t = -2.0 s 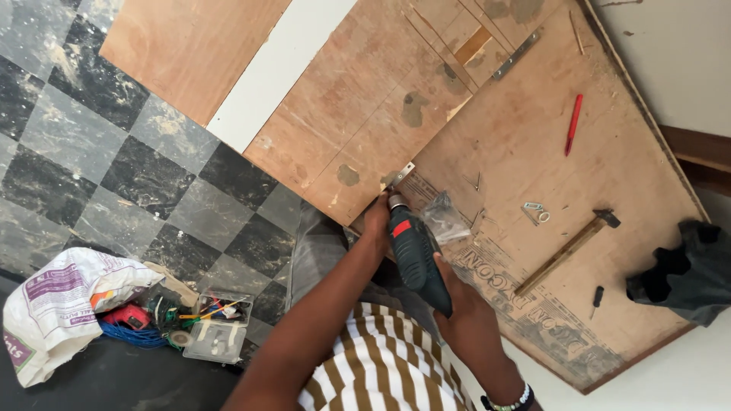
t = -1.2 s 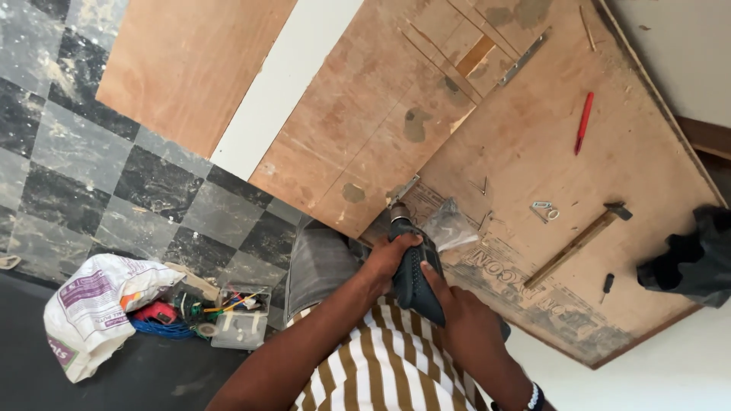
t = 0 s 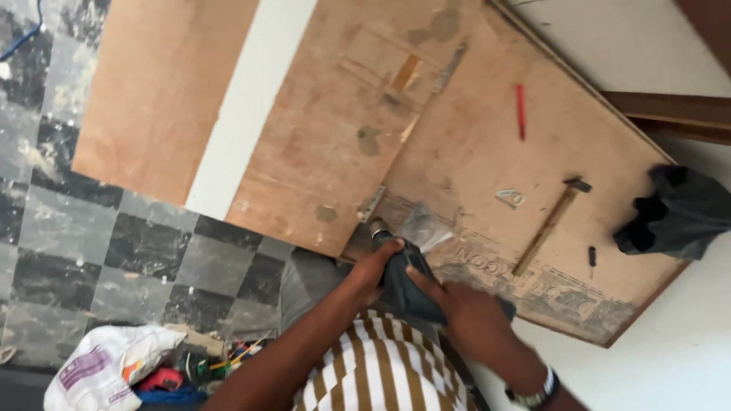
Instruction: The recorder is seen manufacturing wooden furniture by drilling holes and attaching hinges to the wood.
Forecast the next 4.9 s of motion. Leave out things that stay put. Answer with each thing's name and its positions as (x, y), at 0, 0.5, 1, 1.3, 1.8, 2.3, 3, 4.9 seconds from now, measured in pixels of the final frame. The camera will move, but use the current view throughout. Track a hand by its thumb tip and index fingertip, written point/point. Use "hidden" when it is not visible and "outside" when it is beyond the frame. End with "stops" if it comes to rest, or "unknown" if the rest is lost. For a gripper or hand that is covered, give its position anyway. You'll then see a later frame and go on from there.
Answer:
dark green electric drill: (407, 281) (528, 314) (528, 313) (536, 303) (537, 301) (543, 300) (566, 288) (563, 252)
left hand: (397, 235)/(412, 247) (447, 240)/(440, 237) (434, 228)/(426, 218) (429, 224)/(422, 224) (439, 231)/(432, 230) (409, 235)/(401, 231) (396, 234)/(400, 228) (441, 186)/(438, 187)
right hand: (450, 321)/(410, 267) (542, 366)/(556, 314) (539, 355)/(551, 308) (549, 346)/(556, 297) (545, 337)/(561, 294) (551, 331)/(566, 294) (567, 320)/(590, 285) (580, 298)/(587, 256)

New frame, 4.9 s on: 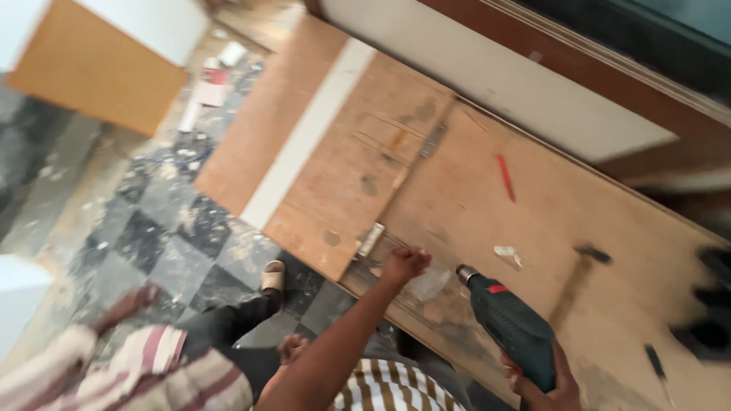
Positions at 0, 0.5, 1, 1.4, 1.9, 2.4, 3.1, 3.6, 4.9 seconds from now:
dark green electric drill: (511, 325) (497, 290) (482, 251) (448, 207) (445, 195) (445, 201) (451, 197) (455, 197) (458, 187)
left hand: (424, 253)/(424, 254) (430, 195)/(434, 194) (433, 192)/(442, 196) (440, 174)/(449, 171) (434, 167)/(444, 164) (432, 169)/(440, 166) (438, 165)/(447, 161) (434, 168)/(444, 170) (497, 191)/(494, 190)

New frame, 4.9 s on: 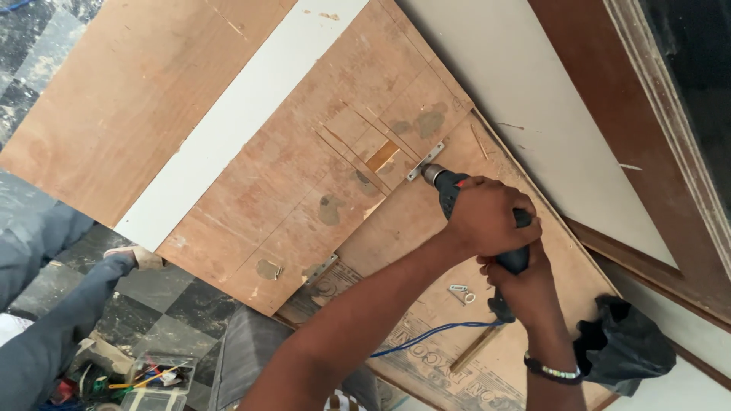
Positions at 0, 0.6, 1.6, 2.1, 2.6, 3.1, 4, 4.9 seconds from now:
dark green electric drill: (477, 212) (474, 207) (510, 304) (491, 297) stops
plywood panel with white stripe: (246, 131) (246, 131) (246, 131) (227, 134) (245, 146) (242, 133) (227, 138) (238, 104)
left hand: (534, 228)/(524, 223) (528, 213)/(522, 205) (139, 279)/(115, 274) (60, 215)/(12, 195) (101, 207)/(41, 180) (71, 173)/(39, 181) (62, 183)/(26, 167) (85, 148)/(23, 129)
right hand: (491, 264)/(502, 234) (492, 253)/(502, 223) (499, 335)/(496, 320) (433, 353)/(454, 346) (356, 403)/(367, 391) outside/(342, 409) (324, 377)/(326, 373) (291, 260)/(303, 264)

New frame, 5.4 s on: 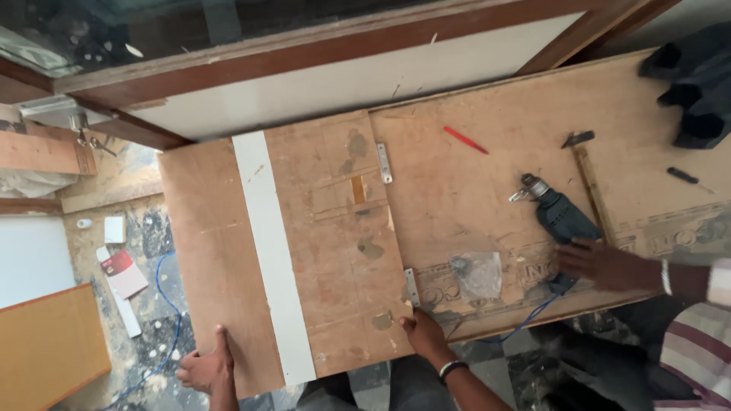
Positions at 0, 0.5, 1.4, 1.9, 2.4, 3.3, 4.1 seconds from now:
plywood panel with white stripe: (288, 253) (286, 254) (285, 252) (298, 235) (315, 235) (287, 250) (291, 236)
left hand: (225, 327)/(194, 354) (207, 330)/(186, 348) (200, 337)/(196, 358) (209, 317)/(197, 324) (232, 313)/(218, 309) (199, 332)/(198, 348) (213, 311)/(214, 322)
right hand: (401, 319)/(408, 317) (398, 315)/(403, 312) (451, 311)/(452, 307) unknown

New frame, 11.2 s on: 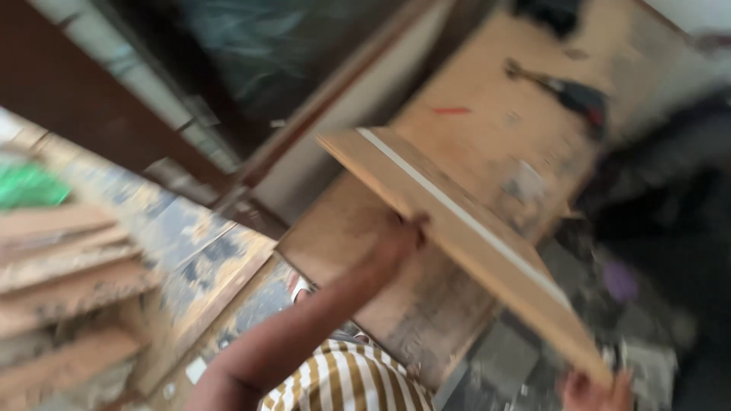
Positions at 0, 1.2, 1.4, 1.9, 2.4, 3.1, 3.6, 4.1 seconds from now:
plywood panel with white stripe: (463, 234) (527, 201) (513, 210) (466, 255) (434, 271) (411, 282) (400, 281) (398, 283)
left hand: (426, 215)/(421, 215) (527, 164)/(505, 183) (480, 191)/(458, 212) (421, 239)/(425, 244) (368, 273)/(370, 283) (344, 331)/(368, 296) (329, 292)/(369, 283) (326, 297)/(365, 284)

